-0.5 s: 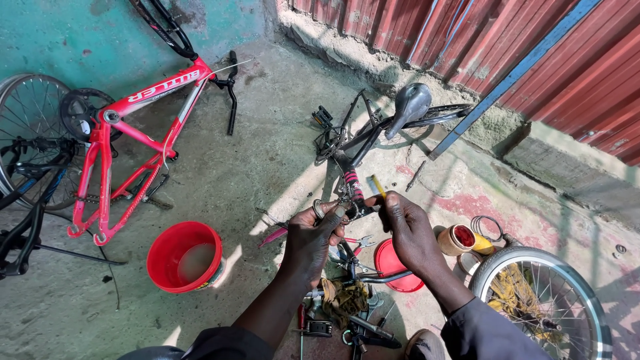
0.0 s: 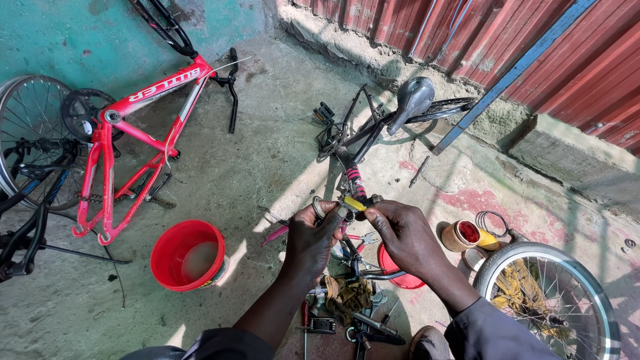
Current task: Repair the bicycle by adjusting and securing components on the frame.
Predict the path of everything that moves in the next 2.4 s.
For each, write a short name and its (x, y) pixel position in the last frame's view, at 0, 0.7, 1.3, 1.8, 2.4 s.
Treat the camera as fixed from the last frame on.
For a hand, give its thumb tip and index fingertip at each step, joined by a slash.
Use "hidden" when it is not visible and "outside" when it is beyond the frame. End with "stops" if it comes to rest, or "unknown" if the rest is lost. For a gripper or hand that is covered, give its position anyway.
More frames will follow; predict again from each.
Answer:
yellow toothbrush: (356, 205) (373, 201) (374, 213) (358, 203) (358, 209)
left hand: (343, 208)/(348, 210) (347, 211)/(349, 217) (343, 208)/(347, 211) (327, 201)/(331, 210) (342, 211)/(344, 220)
right hand: (368, 209)/(369, 227) (365, 209)/(362, 227) (352, 218)/(351, 220) (366, 205)/(366, 217) (369, 209)/(367, 224)

